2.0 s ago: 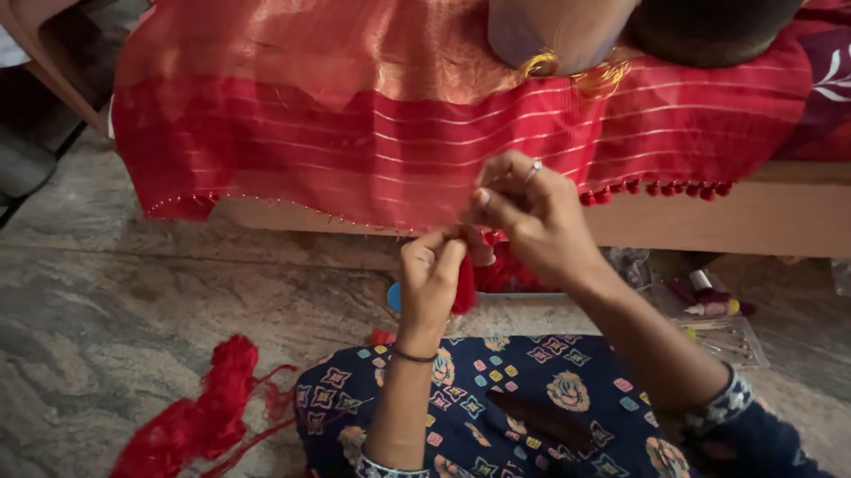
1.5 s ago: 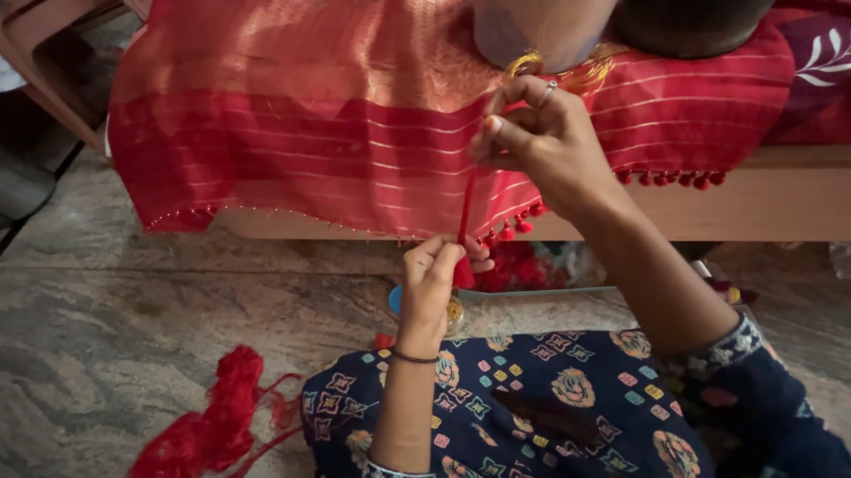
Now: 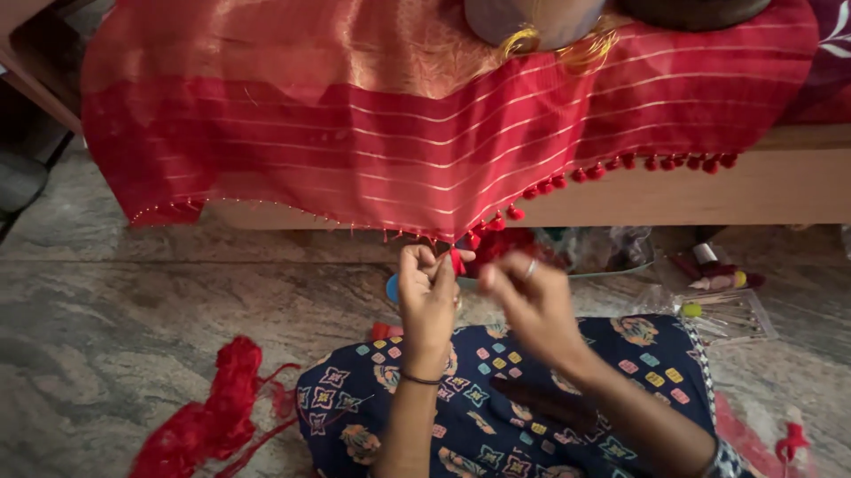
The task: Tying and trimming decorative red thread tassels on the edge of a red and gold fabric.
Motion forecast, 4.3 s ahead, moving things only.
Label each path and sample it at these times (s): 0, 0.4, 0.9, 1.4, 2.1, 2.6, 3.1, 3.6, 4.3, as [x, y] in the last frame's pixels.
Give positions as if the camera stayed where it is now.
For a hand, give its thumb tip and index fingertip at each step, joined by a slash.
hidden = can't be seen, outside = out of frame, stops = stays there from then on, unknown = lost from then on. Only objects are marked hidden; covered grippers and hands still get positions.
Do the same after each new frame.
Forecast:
red thread tassel bundle: [457, 263] [472, 284] [482, 288] [496, 285] [472, 285] [467, 267] [464, 267] [469, 270] [475, 268]
dark brown comb: [543, 404] [543, 404] [543, 404] [543, 404] [543, 404] [543, 404] [537, 388] [527, 251] [547, 290]
left hand: [451, 256]/[436, 261] [451, 267]/[440, 250] [461, 249]/[481, 252] [459, 256]/[468, 251] [462, 272]/[469, 267] [462, 248]/[472, 244] [456, 247]/[470, 247] [454, 244]/[468, 246] [468, 256]/[476, 257]
right hand: [482, 288]/[478, 289] [471, 255]/[455, 263] [490, 278]/[477, 287] [537, 330]/[526, 341] [465, 253]/[455, 260] [470, 272]/[467, 262] [565, 396]/[564, 388] [550, 256]/[519, 235] [544, 282]/[524, 279]

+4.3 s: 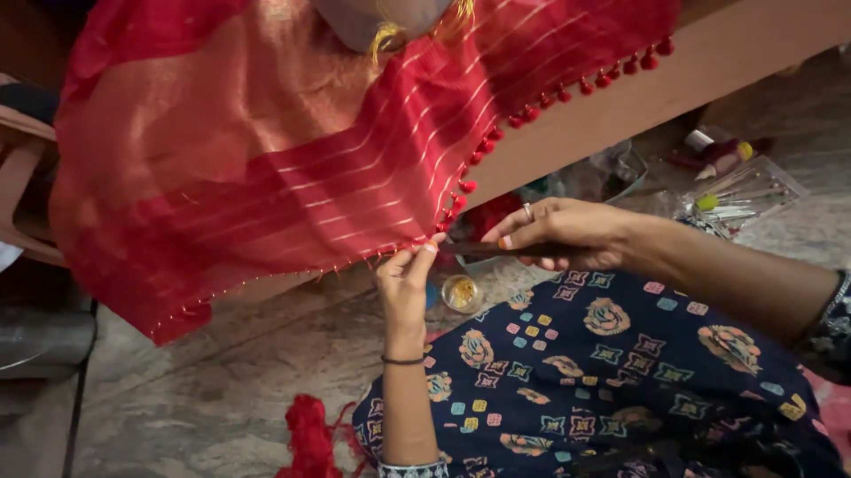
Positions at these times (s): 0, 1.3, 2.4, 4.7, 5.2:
red thread tassel bundle: [441, 252] [437, 244] [427, 244] [417, 245] [422, 256]
dark brown comb: [508, 248] [578, 356] stops
left hand: [429, 244]/[439, 241] [428, 242]/[438, 245] [421, 245]/[435, 240] [403, 231]/[411, 227] [407, 236]/[415, 231]
right hand: [508, 240]/[491, 243] [440, 250]/[431, 258] [442, 22]/[430, 18] unknown

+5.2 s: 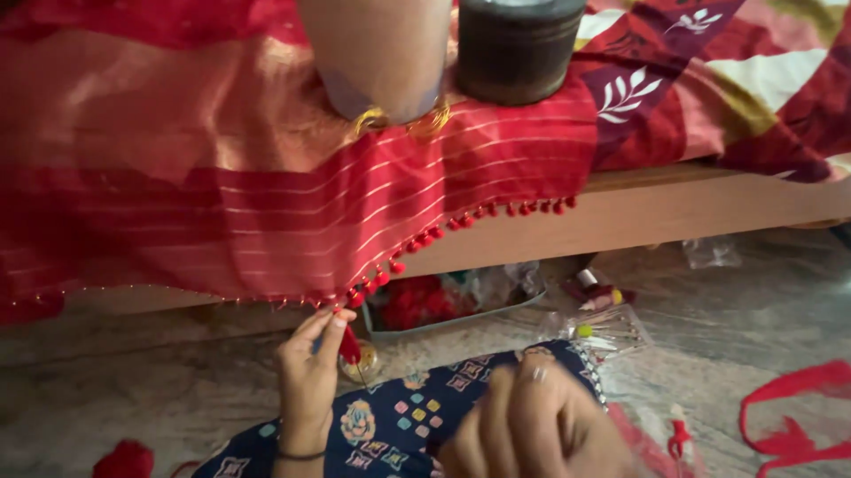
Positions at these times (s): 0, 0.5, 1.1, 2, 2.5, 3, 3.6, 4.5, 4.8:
red thread tassel bundle: [347, 341] [341, 338] [340, 347] [338, 332] [354, 346] [349, 343] [332, 329] [330, 325] [346, 337]
thin gold thread strand: hidden hidden [345, 328] [347, 322] [347, 320] [352, 326] [320, 312] [316, 311] [344, 325]
left hand: [339, 318]/[348, 314] [334, 321]/[344, 315] [334, 329]/[347, 318] [333, 326]/[331, 322] [343, 328]/[352, 324] [340, 326]/[351, 323] [329, 324]/[334, 321] [329, 327]/[332, 320] [342, 332]/[345, 327]
right hand: outside [488, 413]/[481, 392] [351, 321]/[348, 320] [308, 309]/[311, 298] [356, 326]/[349, 316] [377, 337]/[367, 323] [328, 336]/[311, 312] [320, 331]/[295, 313] [356, 327]/[350, 318]

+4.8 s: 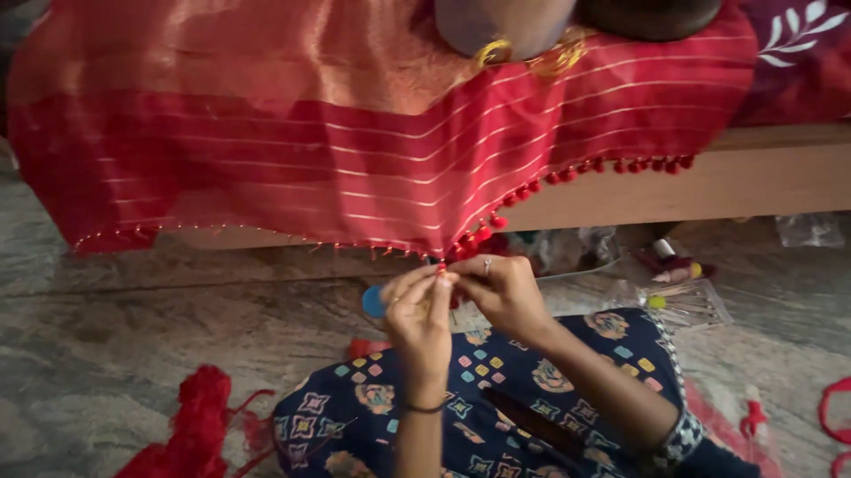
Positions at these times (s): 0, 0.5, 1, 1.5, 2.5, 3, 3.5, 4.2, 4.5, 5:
red thread tassel bundle: [448, 285] [442, 277] [451, 270] [440, 276] [443, 275] [443, 275] [448, 265] [435, 258] stops
thin gold thread strand: [445, 274] [447, 270] [448, 259] [437, 260] [442, 263] [444, 262] [451, 263] [431, 244] [438, 246] [445, 248]
left hand: [446, 279]/[447, 275] [436, 269]/[444, 275] [448, 267]/[442, 270] [424, 265]/[421, 257] [432, 263]/[435, 266] [435, 265]/[439, 267] [446, 253]/[445, 255] [431, 254]/[424, 245] [433, 255]/[428, 248] [418, 249]/[415, 254]
right hand: [458, 276]/[451, 267] [469, 276]/[460, 263] [457, 256]/[449, 256] [457, 251]/[448, 253] [452, 271]/[453, 262] [458, 267]/[455, 259] [459, 268]/[459, 263] [448, 247]/[437, 232] [460, 249]/[445, 236] [467, 251]/[467, 246]

